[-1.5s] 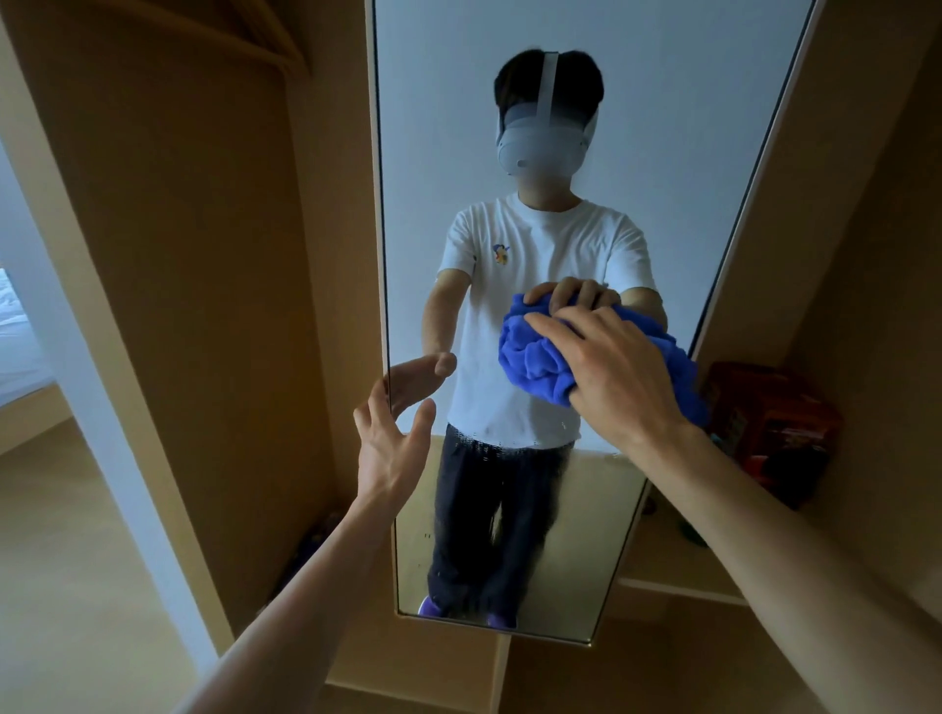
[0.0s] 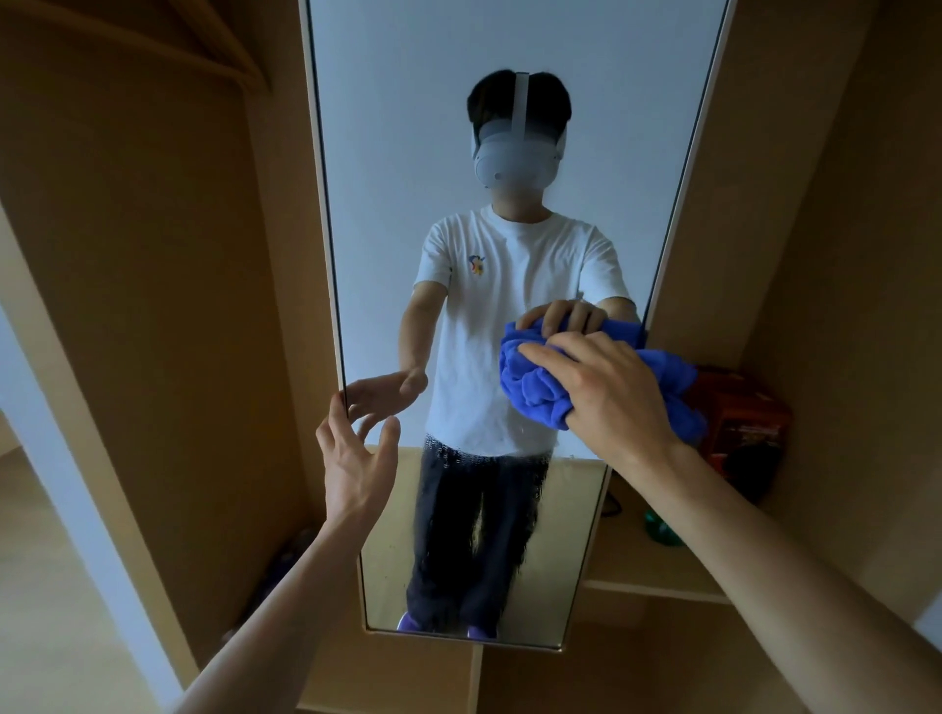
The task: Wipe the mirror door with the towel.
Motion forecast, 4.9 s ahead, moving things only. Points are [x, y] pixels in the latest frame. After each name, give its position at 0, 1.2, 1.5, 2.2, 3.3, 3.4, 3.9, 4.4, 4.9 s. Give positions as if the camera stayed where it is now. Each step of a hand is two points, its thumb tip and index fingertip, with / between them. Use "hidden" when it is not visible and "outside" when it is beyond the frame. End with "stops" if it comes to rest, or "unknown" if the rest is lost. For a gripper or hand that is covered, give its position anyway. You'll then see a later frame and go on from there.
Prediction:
blue towel: [589, 386] [621, 410] [609, 454] [622, 406] [499, 393] [485, 392] [376, 387] [352, 393] [482, 404]
left hand: [389, 417]/[337, 391] [392, 425]/[338, 394] [391, 426]/[338, 395] [387, 424]/[348, 392] [382, 434]/[354, 393] [379, 436]/[361, 387] [341, 412]/[358, 404] [329, 413]/[358, 410] [340, 412]/[351, 403]
right hand: [568, 393]/[534, 350] [612, 422]/[574, 370] [597, 467]/[563, 417] [624, 405]/[645, 359] [508, 400]/[518, 342] [493, 400]/[502, 343] [377, 397]/[395, 342] [345, 407]/[364, 346] [493, 409]/[491, 363]

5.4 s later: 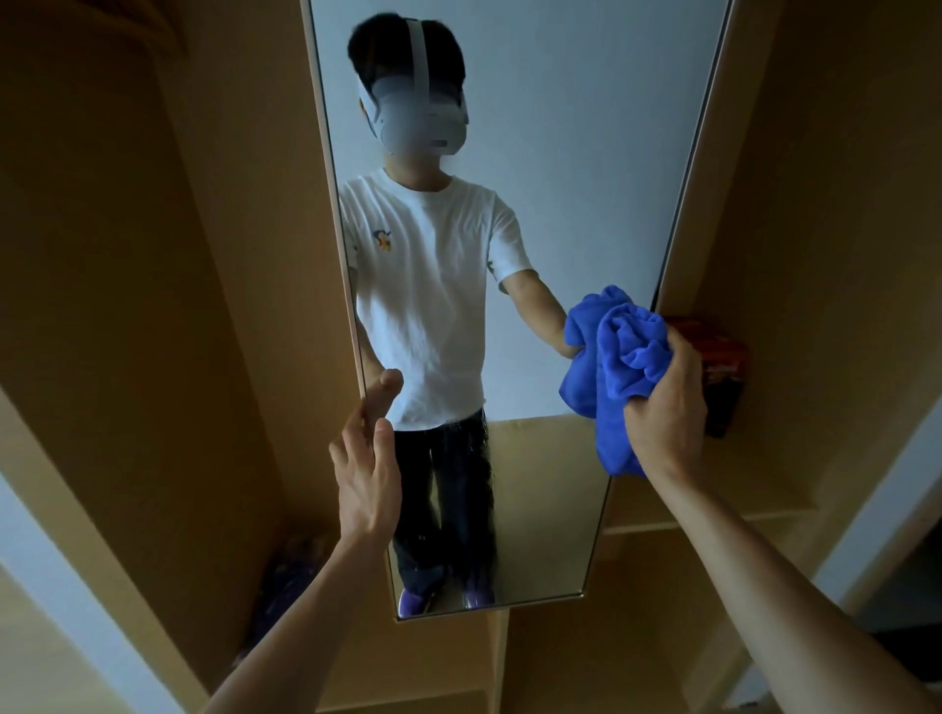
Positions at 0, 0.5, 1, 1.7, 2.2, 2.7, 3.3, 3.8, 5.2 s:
blue towel: [627, 375] [569, 378] [461, 388] [454, 411] [436, 444] [445, 518] [465, 425] [486, 502] [535, 490]
left hand: [382, 420]/[366, 404] [387, 428]/[373, 401] [380, 428]/[370, 405] [350, 428]/[377, 419] [343, 441]/[380, 436] [344, 447]/[377, 442] [349, 454]/[383, 452] [352, 457]/[385, 458] [426, 480]/[368, 454]
right hand: [622, 378]/[655, 335] [573, 387]/[581, 342] [467, 400]/[476, 344] [443, 417]/[413, 370] [417, 455]/[379, 408] [416, 541]/[394, 498] [448, 431]/[418, 386] [461, 518]/[428, 481] [513, 503]/[481, 468]

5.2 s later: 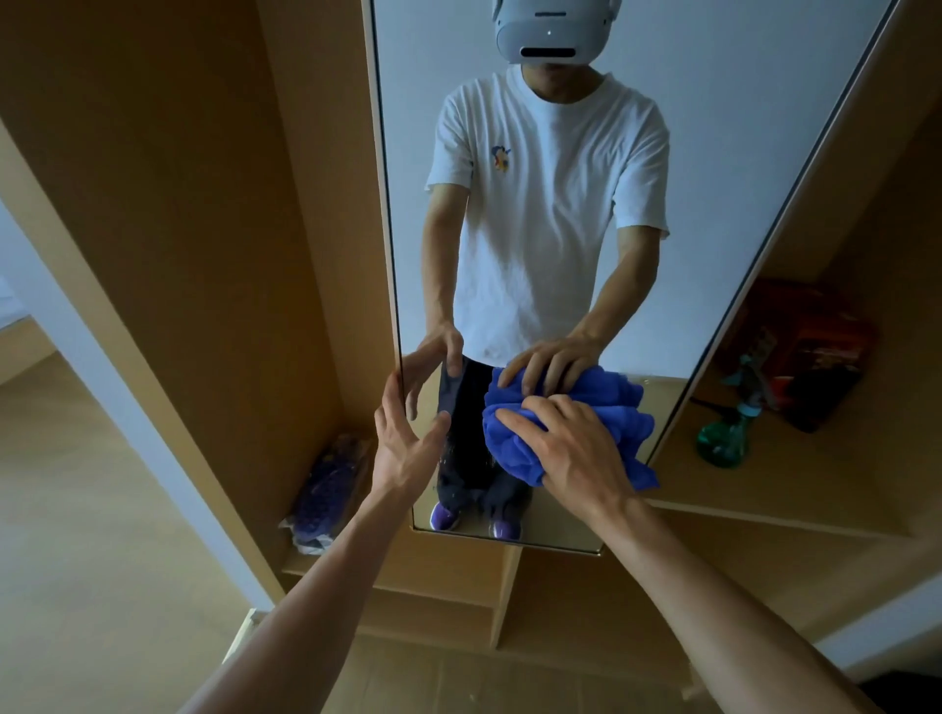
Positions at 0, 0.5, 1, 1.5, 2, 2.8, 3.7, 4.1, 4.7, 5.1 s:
blue towel: [562, 442] [621, 372] [605, 436] [640, 404] [654, 422] [678, 422] [636, 409] [499, 394] [404, 392] [459, 409]
left hand: [447, 408]/[395, 370] [448, 410]/[392, 371] [452, 414]/[393, 372] [456, 419]/[395, 377] [452, 424]/[393, 380] [450, 428]/[394, 382] [447, 437]/[399, 385] [433, 445]/[402, 385] [395, 407]/[404, 376] [383, 404]/[415, 404]
right hand: [536, 450]/[507, 407] [604, 372]/[576, 320] [573, 439]/[551, 398] [616, 408]/[590, 352] [624, 420]/[606, 379] [687, 440]/[710, 385] [646, 433]/[669, 375] [496, 416]/[519, 356] [392, 400]/[418, 353] [446, 418]/[439, 368]

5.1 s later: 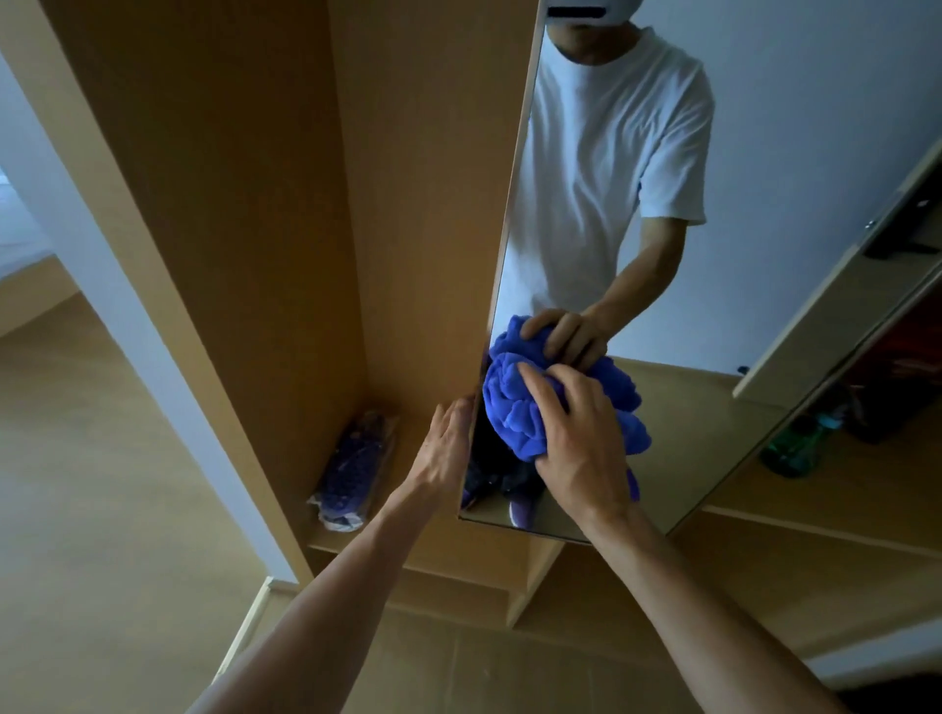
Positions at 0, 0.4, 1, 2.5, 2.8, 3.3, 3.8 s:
blue towel: [552, 412] [549, 433] [536, 486] [653, 446] [643, 464] [645, 495] [708, 470]
left hand: [462, 399]/[489, 398] [462, 399]/[485, 403] [473, 425]/[480, 405] [503, 475]/[472, 409] [511, 476]/[463, 419] [508, 476]/[462, 418] [530, 479]/[465, 425]
right hand: [535, 420]/[533, 366] [520, 437]/[505, 390] [504, 508]/[489, 446] [624, 443]/[610, 396] [609, 468]/[592, 422] [620, 501]/[597, 453] [671, 466]/[655, 425]

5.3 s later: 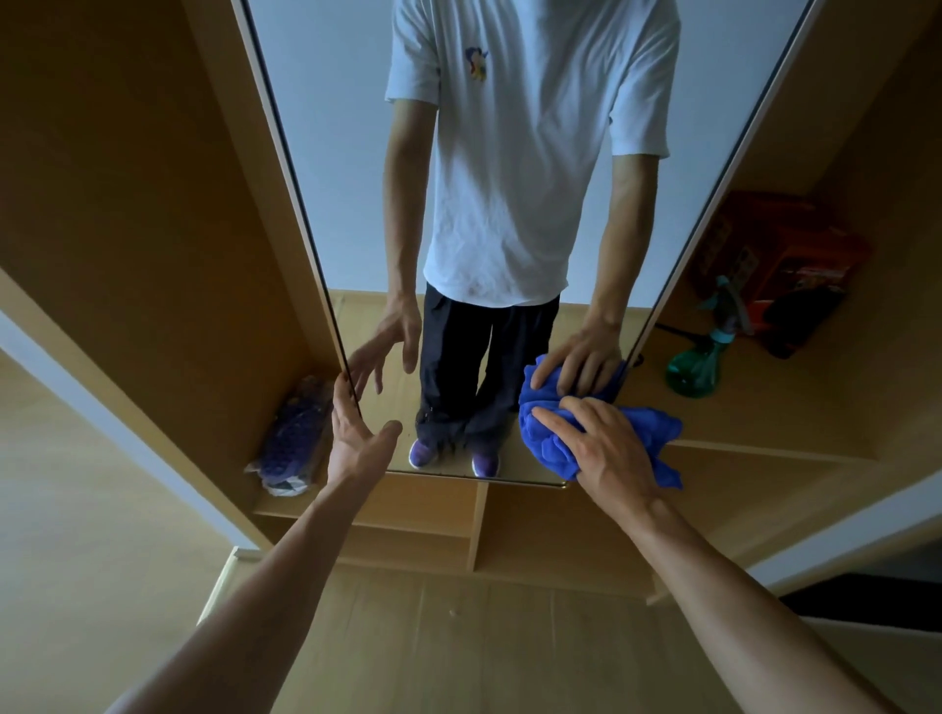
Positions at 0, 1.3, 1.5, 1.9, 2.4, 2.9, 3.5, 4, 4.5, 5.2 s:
blue towel: [589, 439] [588, 397] [545, 396] [413, 385] [344, 383] [407, 386] [414, 401] [411, 403] [405, 409] [410, 453]
left hand: [395, 423]/[339, 372] [388, 424]/[350, 368] [385, 424]/[349, 370] [366, 438]/[352, 377] [340, 434]/[362, 400] [351, 452]/[353, 384] [362, 446]/[357, 387] [368, 446]/[360, 396] [372, 449]/[356, 404] [340, 434]/[353, 413]
right hand: [571, 448]/[544, 406] [586, 415]/[613, 367] [545, 405]/[561, 370] [408, 400]/[434, 353] [338, 393]/[360, 350] [390, 398]/[396, 347] [394, 403]/[375, 357] [399, 408]/[369, 370] [387, 408]/[354, 382] [390, 453]/[362, 429]

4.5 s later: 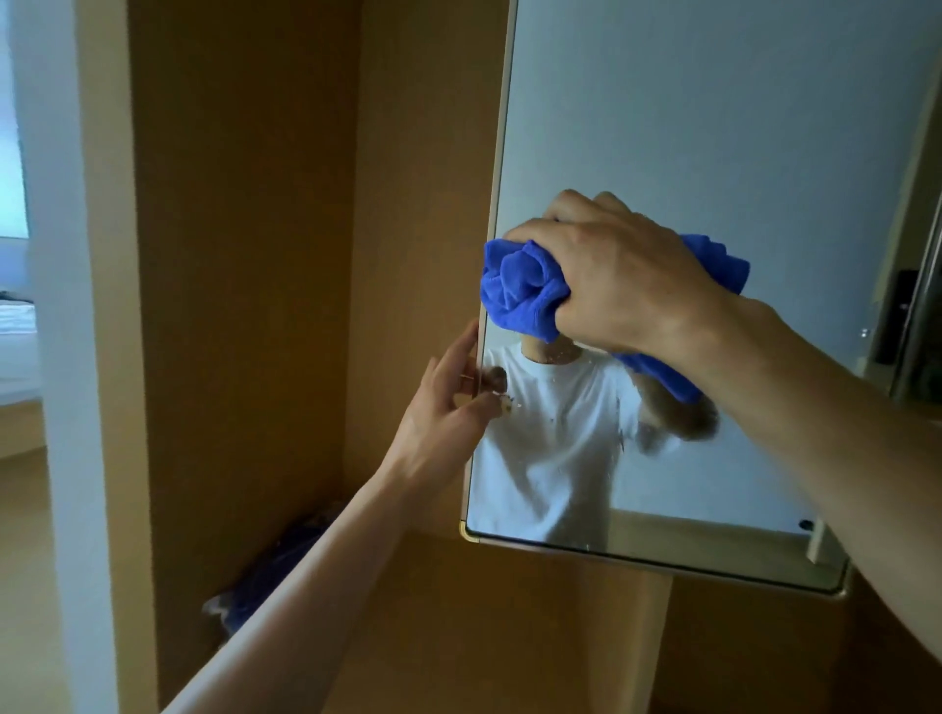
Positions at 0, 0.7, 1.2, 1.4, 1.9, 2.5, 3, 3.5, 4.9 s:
blue towel: [581, 299] [566, 422] [623, 279] [620, 313] [628, 416] [681, 336] [698, 424] [790, 319] [866, 456]
left hand: [504, 400]/[493, 310] [460, 356]/[482, 336] [504, 378]/[484, 338] [522, 401]/[478, 343] [529, 414]/[477, 350] [543, 420]/[474, 355] [571, 424]/[473, 361] [562, 433]/[471, 364] [546, 446]/[470, 379]
right hand: [555, 291]/[508, 249] [529, 426]/[489, 369] [601, 259]/[560, 196] [597, 302]/[552, 247] [617, 398]/[566, 344] [679, 325]/[638, 299] [695, 424]/[637, 364] [772, 304]/[720, 242] [829, 461]/[799, 393]

